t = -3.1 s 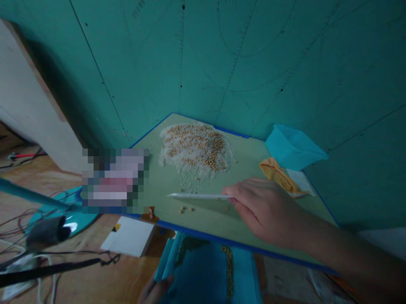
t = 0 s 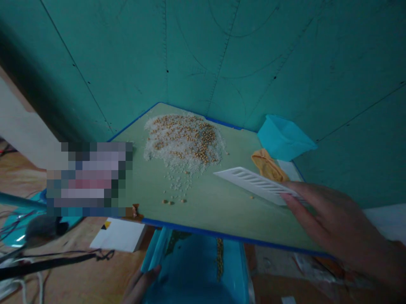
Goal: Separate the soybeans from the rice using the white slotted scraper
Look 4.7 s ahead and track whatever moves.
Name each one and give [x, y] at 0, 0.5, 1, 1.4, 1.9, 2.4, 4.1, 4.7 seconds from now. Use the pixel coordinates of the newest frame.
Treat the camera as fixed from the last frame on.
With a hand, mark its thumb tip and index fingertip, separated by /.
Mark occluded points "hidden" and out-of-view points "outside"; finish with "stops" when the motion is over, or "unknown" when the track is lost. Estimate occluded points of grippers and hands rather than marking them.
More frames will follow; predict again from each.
white slotted scraper: [257, 183] [266, 212] [257, 219] [209, 202] [192, 206] [185, 234] [172, 217] [173, 165]
blue plastic tray: hidden hidden [211, 275] [190, 267] [179, 264] [177, 264] [182, 264] [183, 264]
right hand: [290, 200]/[277, 194] [303, 239]/[289, 229] [298, 241]/[285, 230] [242, 214]/[233, 209] [227, 214]/[216, 210] [236, 241]/[214, 242] [202, 236]/[190, 227] [196, 179]/[188, 173]

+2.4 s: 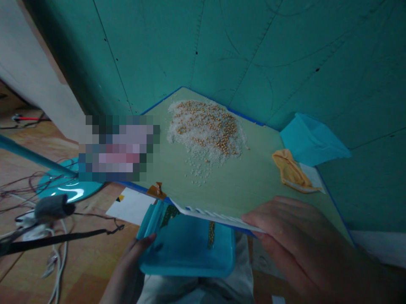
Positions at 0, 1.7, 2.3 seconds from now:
white slotted scraper: [213, 215] [197, 197] [198, 149]
left hand: [157, 234]/[158, 230] [163, 232]/[165, 223] [159, 233]/[163, 228]
right hand: [268, 232]/[245, 228] [227, 221]/[215, 210] [220, 166]/[211, 159]

